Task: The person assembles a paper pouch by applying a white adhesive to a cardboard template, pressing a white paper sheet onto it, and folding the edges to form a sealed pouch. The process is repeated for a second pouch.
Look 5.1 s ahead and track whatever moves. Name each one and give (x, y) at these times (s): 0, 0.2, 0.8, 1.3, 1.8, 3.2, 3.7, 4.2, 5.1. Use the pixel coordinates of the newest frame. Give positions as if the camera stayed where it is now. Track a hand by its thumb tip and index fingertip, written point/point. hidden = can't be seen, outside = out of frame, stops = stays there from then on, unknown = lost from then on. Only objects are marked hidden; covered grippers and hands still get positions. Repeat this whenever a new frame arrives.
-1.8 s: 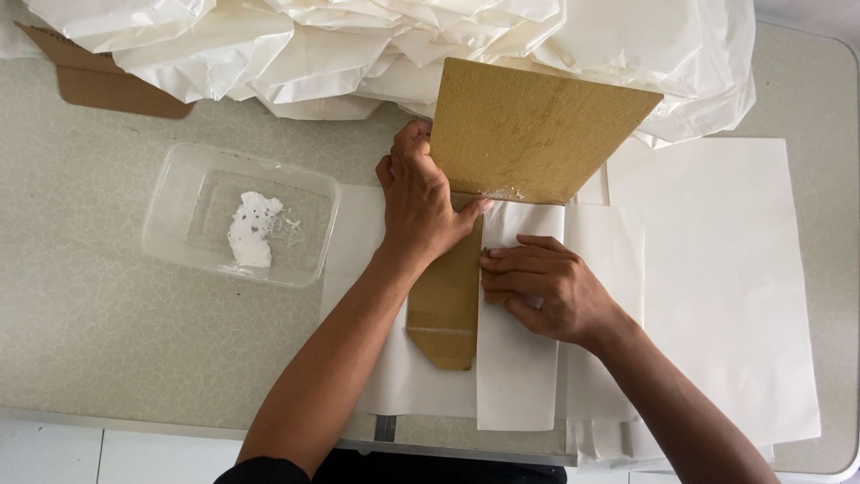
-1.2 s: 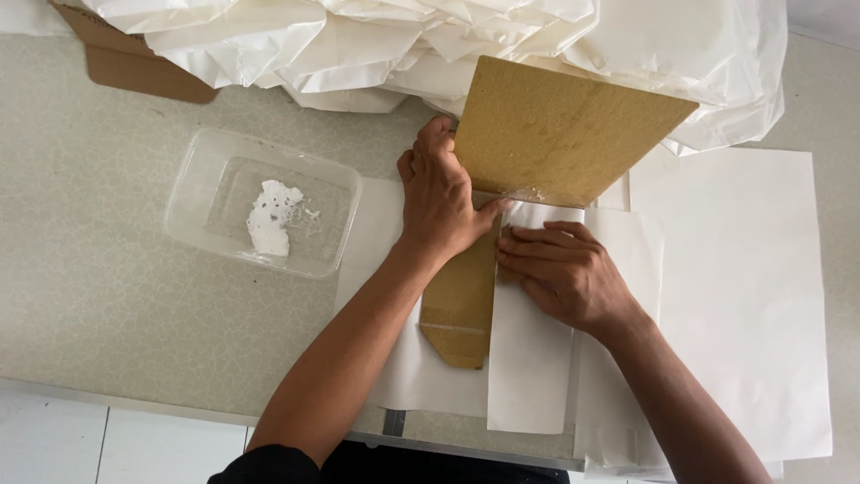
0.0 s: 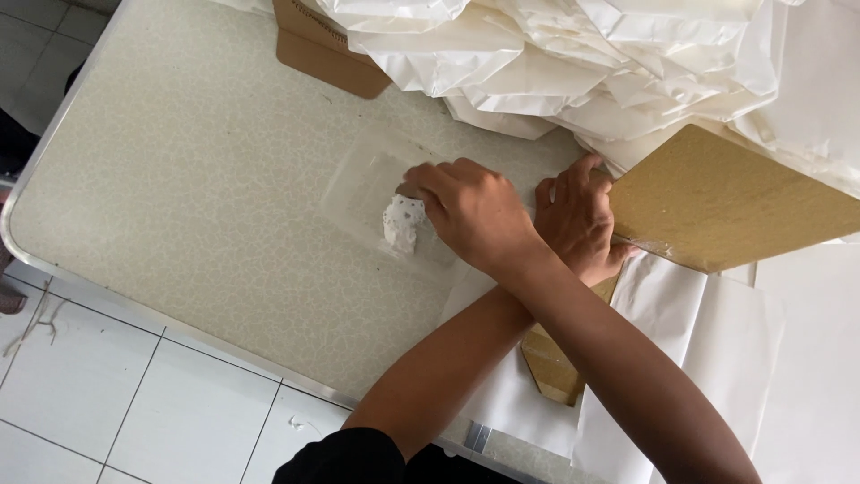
small brown cardboard glue spreader: (410, 190) (422, 178) (649, 287) (627, 309) (631, 289) (611, 390) (674, 256) (666, 271) (515, 295)
folded white paper sheet: (645, 316) (647, 314) (607, 364) (615, 369) (616, 368) (626, 360) (612, 364) (613, 366) (616, 428)
left hand: (631, 246)/(612, 183) (625, 244)/(606, 184) (629, 251)/(607, 182) (639, 249)/(612, 182) (634, 250)/(612, 185) (636, 253)/(605, 179) (629, 248)/(608, 183) (635, 249)/(607, 182) (650, 248)/(605, 180)
right hand: (429, 186)/(416, 186) (434, 176)/(423, 150) (668, 291)/(646, 285) (646, 316)/(633, 322) (658, 303)/(625, 309) (624, 407)/(608, 414) (674, 285)/(644, 274) (654, 296)/(634, 291) (551, 300)/(542, 288)

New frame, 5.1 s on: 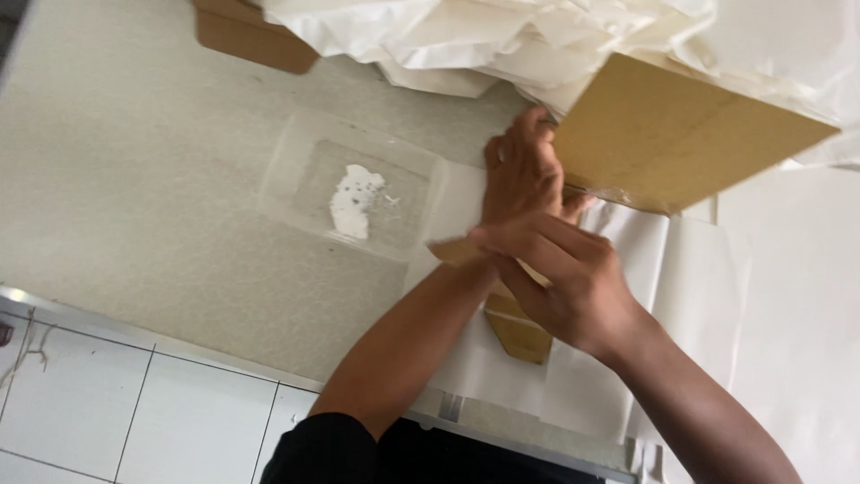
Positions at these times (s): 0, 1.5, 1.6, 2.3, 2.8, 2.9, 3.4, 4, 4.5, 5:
small brown cardboard glue spreader: (456, 249) (602, 298) (594, 307) (600, 329) (570, 383) (570, 388) (594, 320) (571, 426) (420, 213) (420, 213)
hinged tan cardboard template: (629, 167) (641, 168) (640, 171) (644, 174) (636, 170) (637, 170) (640, 172) (647, 170) (650, 167) (641, 166)
folded white paper sheet: (585, 374) (592, 335) (588, 351) (612, 293) (592, 317) (594, 317) (610, 287) (598, 315) (586, 362) (591, 314)
left hand: (603, 192)/(551, 129) (615, 199)/(548, 126) (614, 199)/(549, 123) (619, 203)/(555, 127) (604, 201)/(554, 122) (603, 201)/(557, 124) (614, 201)/(556, 127) (615, 196)/(559, 123) (586, 148)/(555, 127) (585, 191)/(557, 132)
right hand: (493, 249)/(480, 237) (611, 304)/(588, 312) (598, 324)/(575, 332) (600, 343)/(585, 357) (561, 402)/(553, 410) (560, 408)/(557, 419) (587, 338)/(570, 340) (566, 420)/(563, 452) (476, 232)/(466, 254) (692, 202)/(788, 155)

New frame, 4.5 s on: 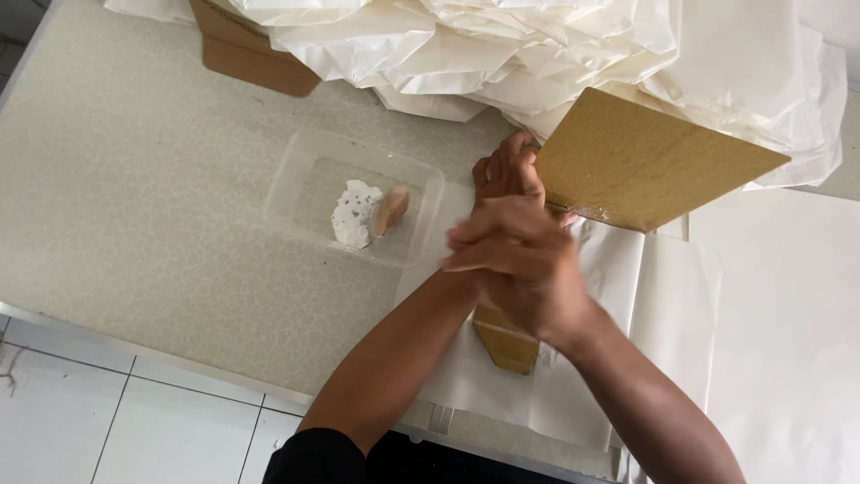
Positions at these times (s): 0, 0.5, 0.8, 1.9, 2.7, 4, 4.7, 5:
hinged tan cardboard template: (619, 188) (612, 188) (607, 184) (588, 192) stops
folded white paper sheet: (564, 370) (569, 325) (556, 325) (557, 329) (550, 328) stops
left hand: (561, 170)/(533, 151) (563, 211)/(535, 156) (559, 207)/(527, 158) (541, 178)/(522, 179) (482, 208)/(477, 178) (558, 233)/(555, 236) (558, 230)/(559, 227) (558, 224)/(560, 228)
right hand: (459, 245)/(449, 265) (656, 220)/(737, 178) (603, 227)/(669, 189) (601, 229)/(657, 202) (605, 232)/(657, 204) (600, 232)/(647, 211) stops

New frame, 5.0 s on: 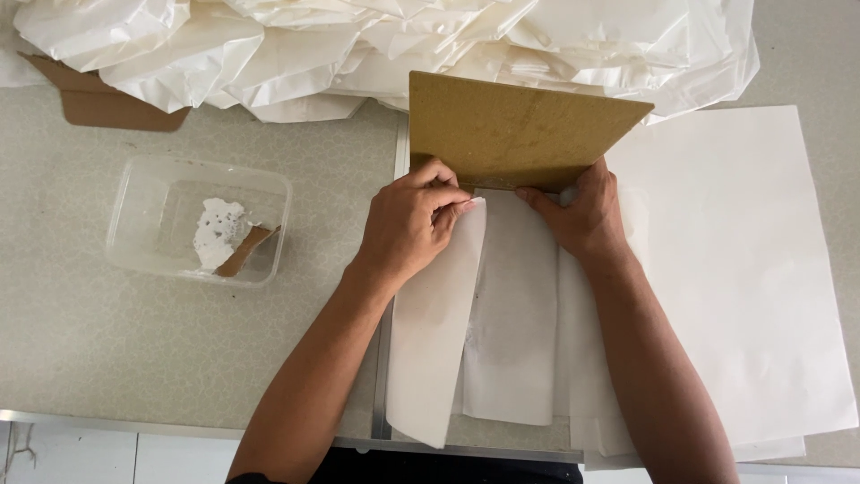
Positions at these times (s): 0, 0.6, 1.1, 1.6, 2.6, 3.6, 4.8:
left hand: (464, 201)/(469, 204) (455, 224)/(455, 206) (435, 203)/(435, 210) (333, 206)/(344, 201) (371, 213)/(366, 185) (368, 201)/(366, 188) (370, 186)/(371, 178)
right hand: (524, 198)/(567, 169) (525, 199)/(566, 171) (525, 186)/(566, 164) (563, 160)/(556, 153) (539, 169)/(555, 161) (535, 168)/(558, 163) (573, 182)/(585, 161)

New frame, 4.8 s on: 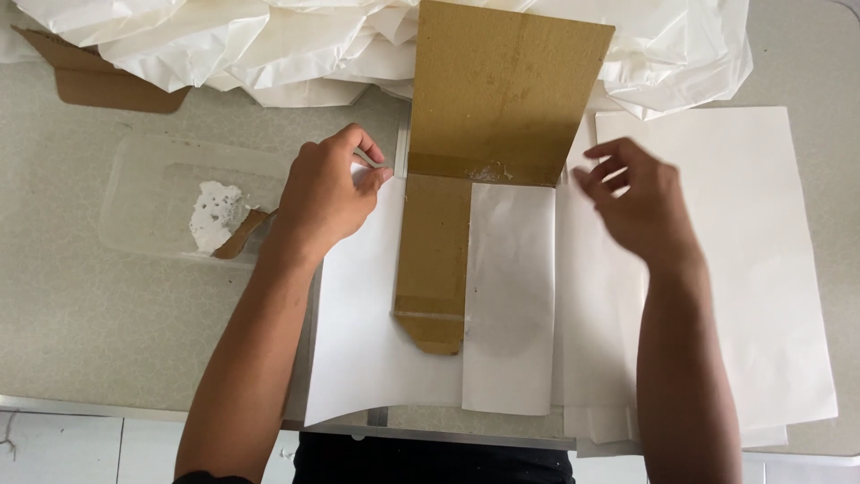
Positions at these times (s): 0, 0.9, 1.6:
left hand: (376, 176)/(377, 168) (382, 174)/(381, 164) (449, 204)/(452, 201)
right hand: (577, 178)/(588, 158) (591, 257)/(662, 208) (526, 280)/(527, 246)

